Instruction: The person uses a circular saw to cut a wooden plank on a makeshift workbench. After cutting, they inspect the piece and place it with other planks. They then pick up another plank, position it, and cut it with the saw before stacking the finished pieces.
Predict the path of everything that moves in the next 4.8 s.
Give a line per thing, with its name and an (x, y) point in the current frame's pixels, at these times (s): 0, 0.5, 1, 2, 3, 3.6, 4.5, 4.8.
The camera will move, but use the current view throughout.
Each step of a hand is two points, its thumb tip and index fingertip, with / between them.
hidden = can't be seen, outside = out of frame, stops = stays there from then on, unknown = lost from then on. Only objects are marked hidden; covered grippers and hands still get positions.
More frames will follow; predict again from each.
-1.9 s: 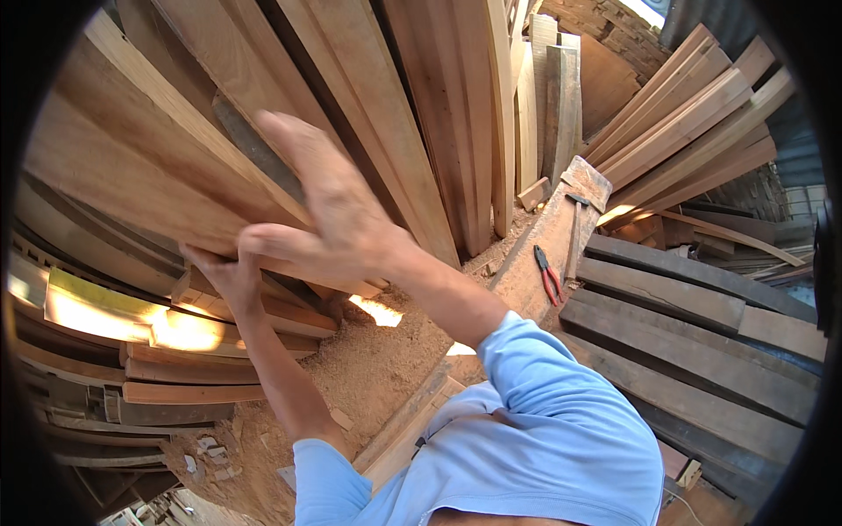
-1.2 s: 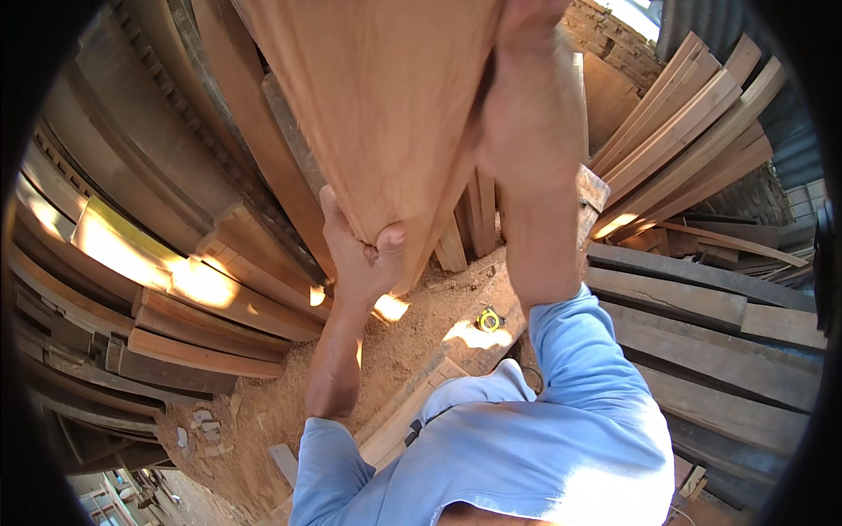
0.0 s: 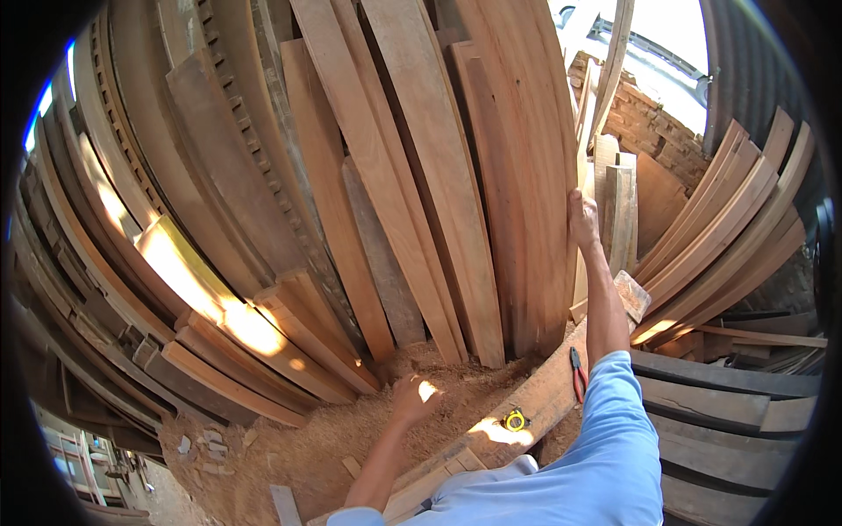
long wide reddish-brown plank: (529, 151) (548, 147) (542, 151) (553, 195) stops
long tan rebated plank: (379, 171) (379, 171) (379, 171) (379, 171) (379, 171) (404, 208) (305, 232) (331, 253)
left hand: (438, 395)/(422, 379) (441, 459)/(427, 450) (409, 448)/(395, 437) (407, 496)/(396, 483) (410, 374)/(391, 354) (425, 222)/(393, 222) (352, 325)/(358, 295) (358, 348)/(374, 301)
right hand: (576, 188)/(573, 213) (558, 184)/(589, 172) (537, 174)/(578, 144) (446, 473)/(453, 464) (489, 429)/(498, 425) (532, 384)/(535, 377) (398, 311)/(411, 271) (412, 320)/(417, 292)

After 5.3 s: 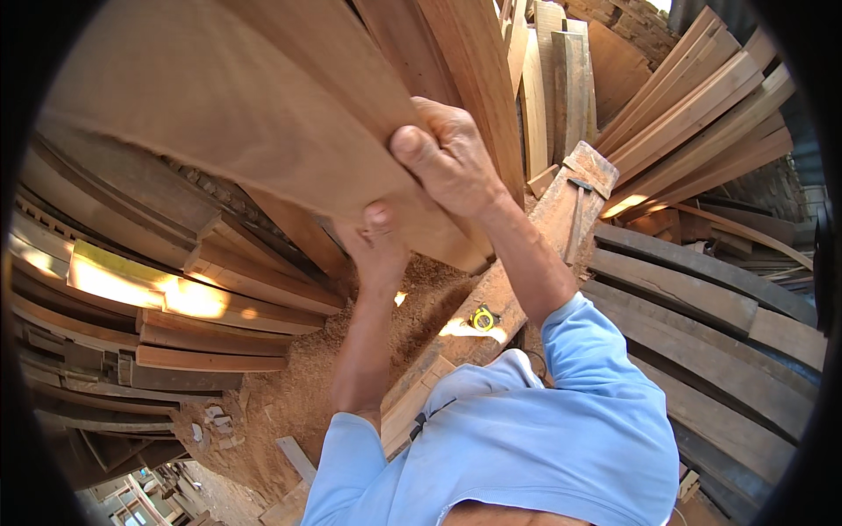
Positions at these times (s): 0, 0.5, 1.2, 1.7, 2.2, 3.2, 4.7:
long wide reddish-brown plank: (476, 72) (476, 72) outside outside (401, 11) (312, 479) (312, 479)
long tan rebated plank: (276, 118) outside outside outside (285, 44) (306, 414) (306, 414)
short pale rebated plank with pencil marks: (408, 405) (408, 405) (408, 405) (408, 405) (408, 405) (408, 405) (392, 416)
left hand: (377, 210)/(352, 184) (459, 188)/(430, 170) (438, 148)/(399, 147) (394, 109)/(374, 111) (415, 121)/(396, 117) (407, 400)/(396, 389) (368, 461)/(375, 463)
right hand: (388, 143)/(395, 146) (467, 149)/(463, 140) (482, 31)/(492, 33) (480, 42)/(492, 39) (493, 46)/(500, 44) (415, 383)/(417, 367) (437, 368)/(439, 347)

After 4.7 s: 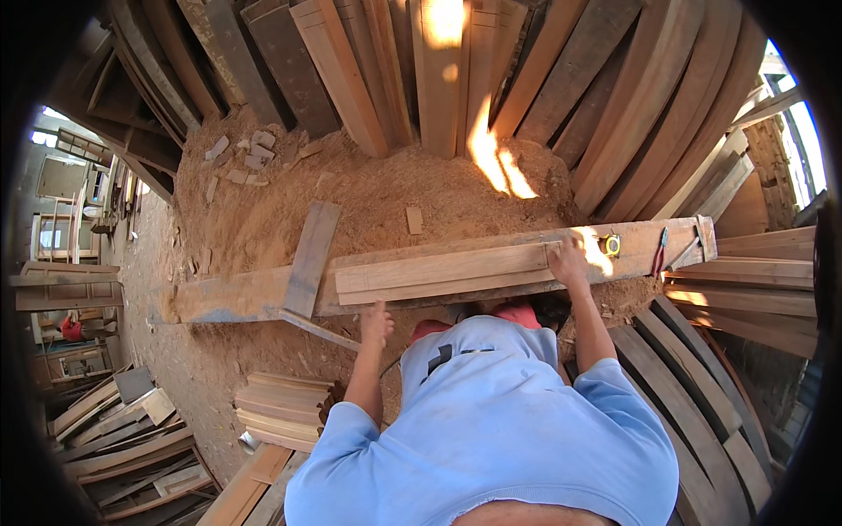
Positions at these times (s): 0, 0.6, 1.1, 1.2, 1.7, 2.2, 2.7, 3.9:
short pale rebated plank with pencil marks: (447, 274) (450, 280) (453, 276) (456, 276) (419, 248) (469, 187) (461, 299) (465, 268)
left hand: (382, 298)/(379, 308) (439, 291)/(445, 302) (449, 288)/(454, 290) (454, 287)/(453, 288) (425, 271)/(416, 259) (432, 219)/(430, 211) (495, 286)/(478, 272) (465, 291)/(477, 243)
right hand: (550, 254)/(561, 241) (521, 289)/(537, 288) (522, 298)/(539, 295) (523, 299)/(539, 297) (500, 281)/(512, 273) (592, 162)/(553, 150) (586, 282)/(577, 277) (567, 262)/(577, 263)

